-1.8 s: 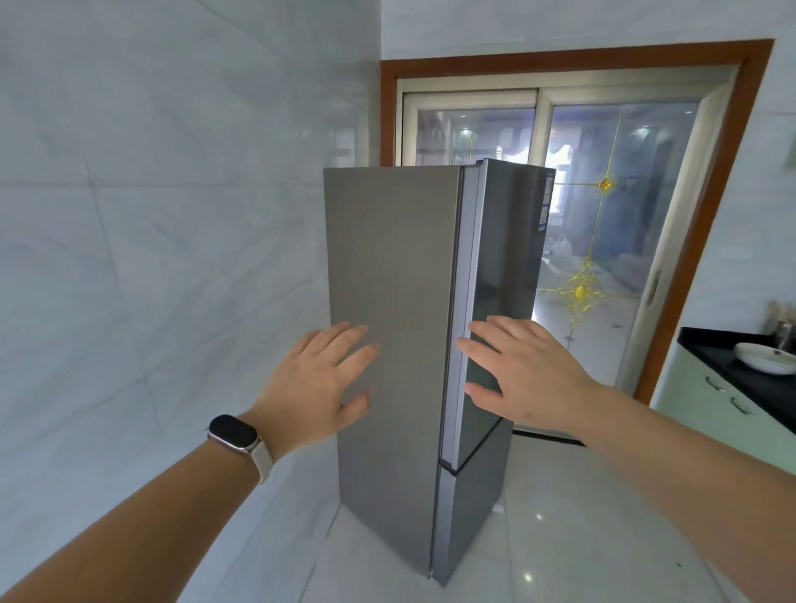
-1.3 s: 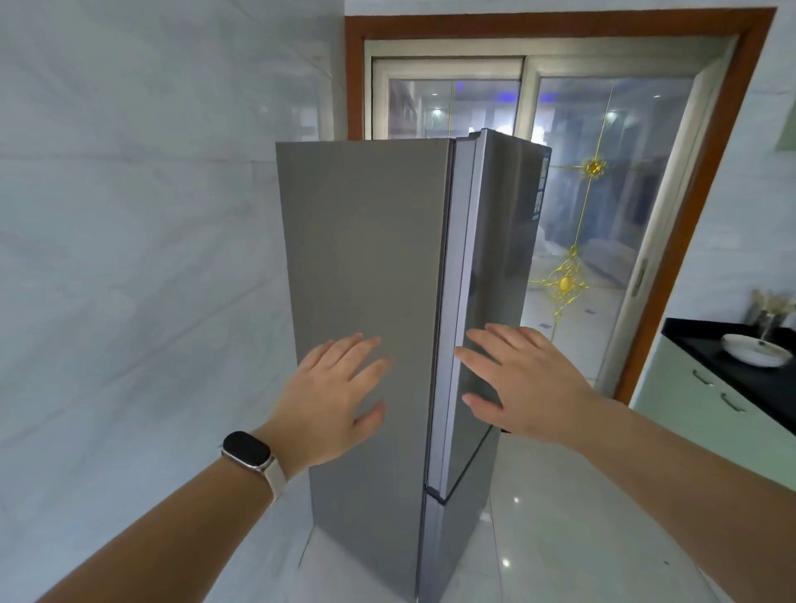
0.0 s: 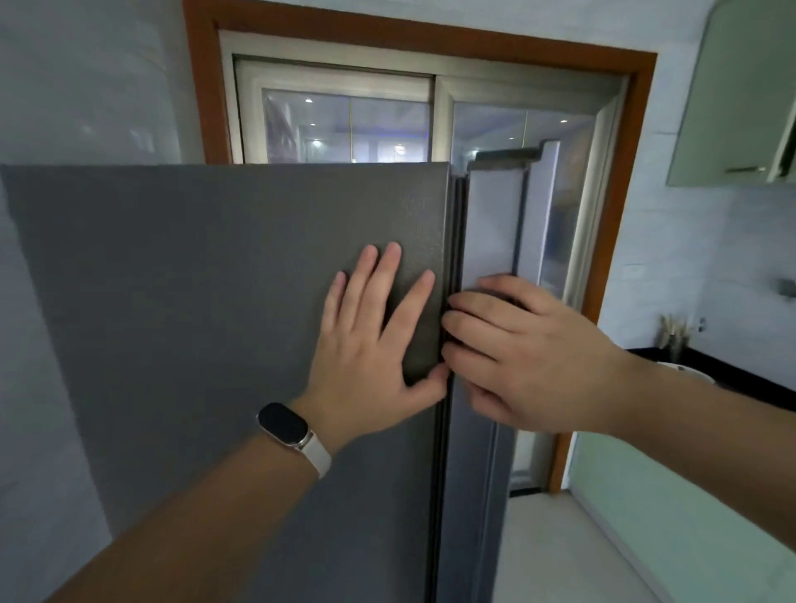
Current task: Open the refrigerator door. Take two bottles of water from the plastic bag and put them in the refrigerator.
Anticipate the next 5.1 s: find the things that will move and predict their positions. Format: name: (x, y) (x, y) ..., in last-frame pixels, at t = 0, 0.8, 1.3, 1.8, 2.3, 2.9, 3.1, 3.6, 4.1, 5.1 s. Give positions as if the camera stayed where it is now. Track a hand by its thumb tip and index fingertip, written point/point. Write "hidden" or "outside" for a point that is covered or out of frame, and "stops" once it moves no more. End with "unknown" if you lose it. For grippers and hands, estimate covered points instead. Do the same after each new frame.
upper refrigerator door: (491, 416) (544, 414) (583, 412) (619, 394) (633, 368) (663, 389) (659, 374) (594, 315) (586, 309) (610, 293)
left hand: (437, 349)/(421, 268) (437, 351)/(419, 269) (433, 351)/(421, 286) (640, 382)/(641, 323) (719, 378)/(716, 326) (710, 350)/(719, 307) (686, 333)/(701, 294) (684, 317)/(696, 286) (674, 309)/(680, 279) (685, 319)/(681, 297)
right hand: (467, 366)/(459, 345) (517, 365)/(506, 344) (663, 390)/(663, 348) (744, 395)/(747, 344) outside/(792, 332) (786, 359)/(792, 311) (777, 345)/(788, 301) (748, 321)/(760, 283) (721, 310)/(734, 275) (736, 315)/(728, 299)

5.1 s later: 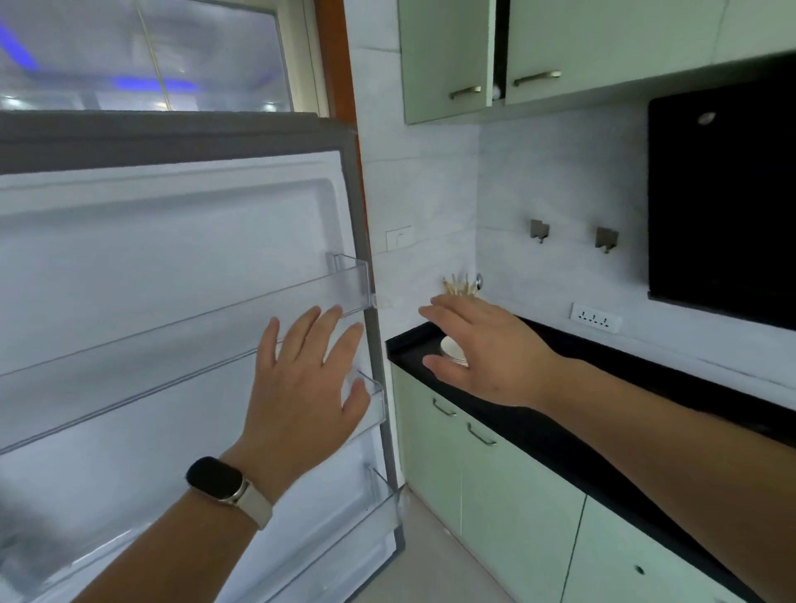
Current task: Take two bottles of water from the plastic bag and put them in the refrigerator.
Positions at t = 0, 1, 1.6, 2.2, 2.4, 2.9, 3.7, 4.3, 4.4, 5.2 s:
left hand: (356, 379)/(349, 331) outside/(639, 542) unknown
right hand: (425, 357)/(424, 314) outside unknown

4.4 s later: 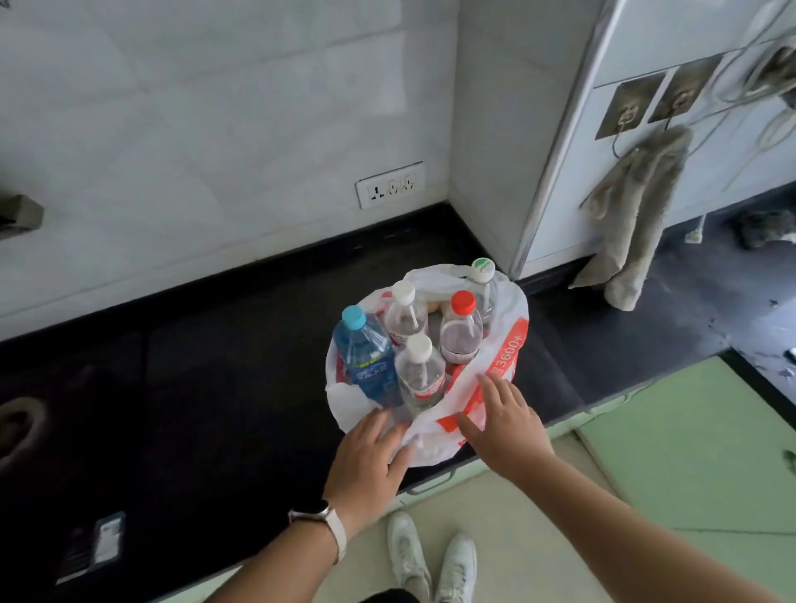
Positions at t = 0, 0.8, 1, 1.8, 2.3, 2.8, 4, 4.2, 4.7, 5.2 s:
white-capped water bottle with red and white label: (420, 374) (420, 374) (420, 374) (420, 374) (420, 374) (423, 371) (432, 358) (446, 394) outside hidden
green-label water bottle: (480, 292) (480, 292) (480, 292) (480, 292) (480, 292) (486, 295) (535, 245) (528, 283) (362, 545) hidden
white plastic bag with red print: (425, 385) (414, 388) (410, 379) (431, 383) (446, 369) (486, 367) stops
left hand: (410, 443)/(410, 423) (384, 432)/(378, 405) (353, 403)/(330, 362) (376, 415)/(347, 375) (388, 403)/(361, 373) (445, 380)/(400, 351) (456, 356)/(407, 333) (472, 389)/(414, 368) outside unknown
right hand: (457, 410)/(482, 369) (462, 405)/(471, 378) (473, 383)/(483, 354) (466, 386)/(485, 340) (496, 351)/(498, 326) (473, 329)/(473, 292) (508, 285)/(496, 244) (503, 324)/(480, 281) (363, 536)/(330, 503) outside

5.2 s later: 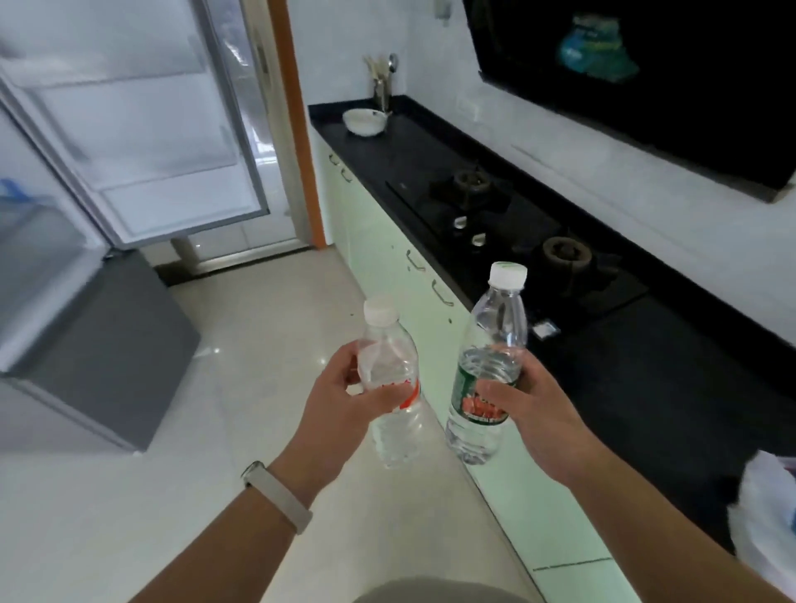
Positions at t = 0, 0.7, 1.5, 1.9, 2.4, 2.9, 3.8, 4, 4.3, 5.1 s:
white-capped water bottle with red and white label: (391, 385) (183, 330) (172, 180) (106, 175) outside outside outside outside outside outside
green-label water bottle: (486, 369) (253, 276) (233, 156) (176, 151) (51, 120) outside outside outside outside outside
left hand: (410, 392)/(389, 351) (196, 324)/(174, 309) (184, 177)/(155, 178) (117, 172)/(91, 177) (1, 146)/outside outside outside outside outside outside
right hand: (473, 391)/(477, 359) (252, 295)/(253, 278) (234, 165)/(229, 167) (176, 162)/(173, 157) (49, 128)/(55, 131) outside outside outside outside outside

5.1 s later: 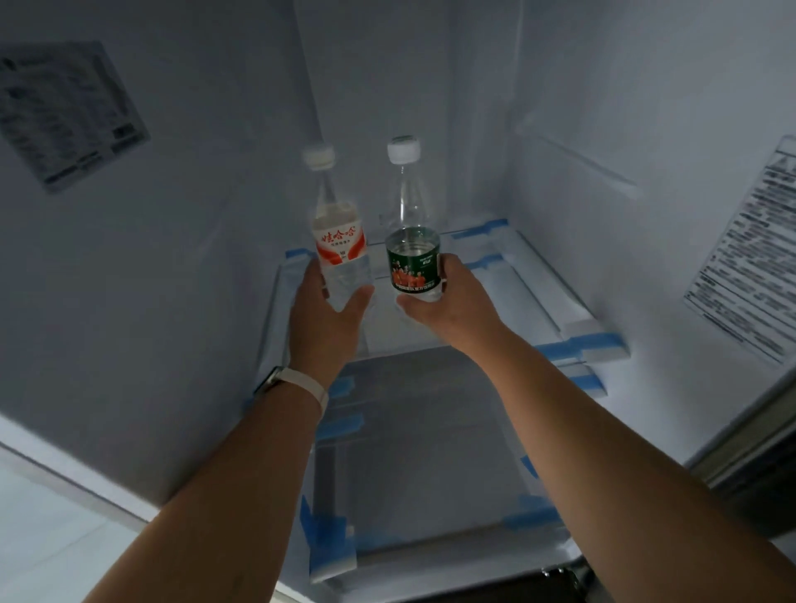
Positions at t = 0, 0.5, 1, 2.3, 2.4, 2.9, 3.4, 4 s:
white-capped water bottle with red and white label: (340, 239) (343, 211) (345, 215) (345, 215) (345, 215) hidden hidden hidden
green-label water bottle: (412, 236) (404, 210) (402, 213) (402, 213) (402, 213) hidden hidden hidden
left hand: (368, 283)/(339, 257) (366, 256)/(345, 233) (362, 269)/(310, 246) outside outside unknown
right hand: (398, 299)/(421, 264) (393, 268)/(414, 237) (404, 278)/(424, 245) outside outside unknown

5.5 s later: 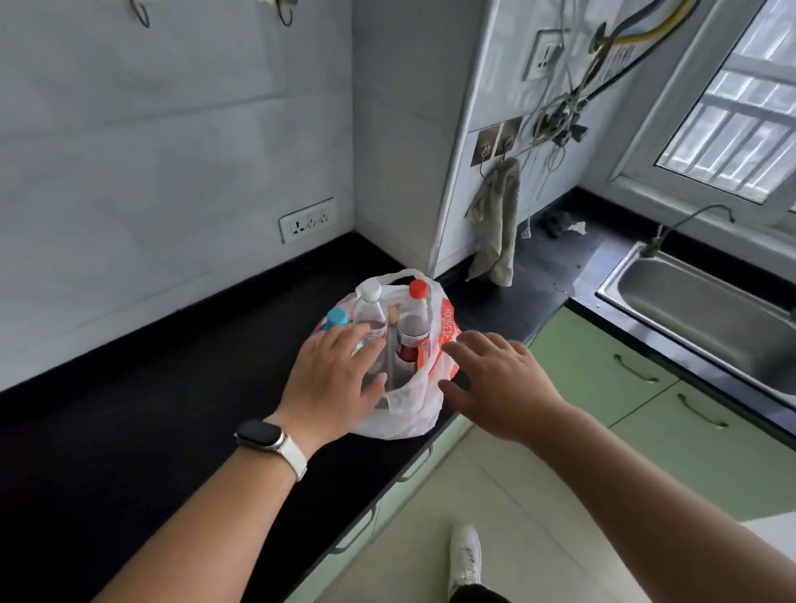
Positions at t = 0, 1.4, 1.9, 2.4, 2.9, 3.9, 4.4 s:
white-capped water bottle with red and white label: (368, 317) (378, 322) (393, 307) (390, 256) (334, 284) hidden hidden
red-capped water bottle: (413, 326) (417, 318) (427, 308) (441, 247) (396, 251) hidden hidden
left hand: (379, 381)/(373, 346) (382, 328)/(378, 301) (410, 308)/(395, 293) (414, 247)/(382, 226) (354, 249)/(316, 234) unknown
right hand: (437, 378)/(440, 340) (418, 334)/(407, 302) (422, 327)/(414, 296) (443, 255)/(419, 238) (405, 267)/(366, 244) unknown

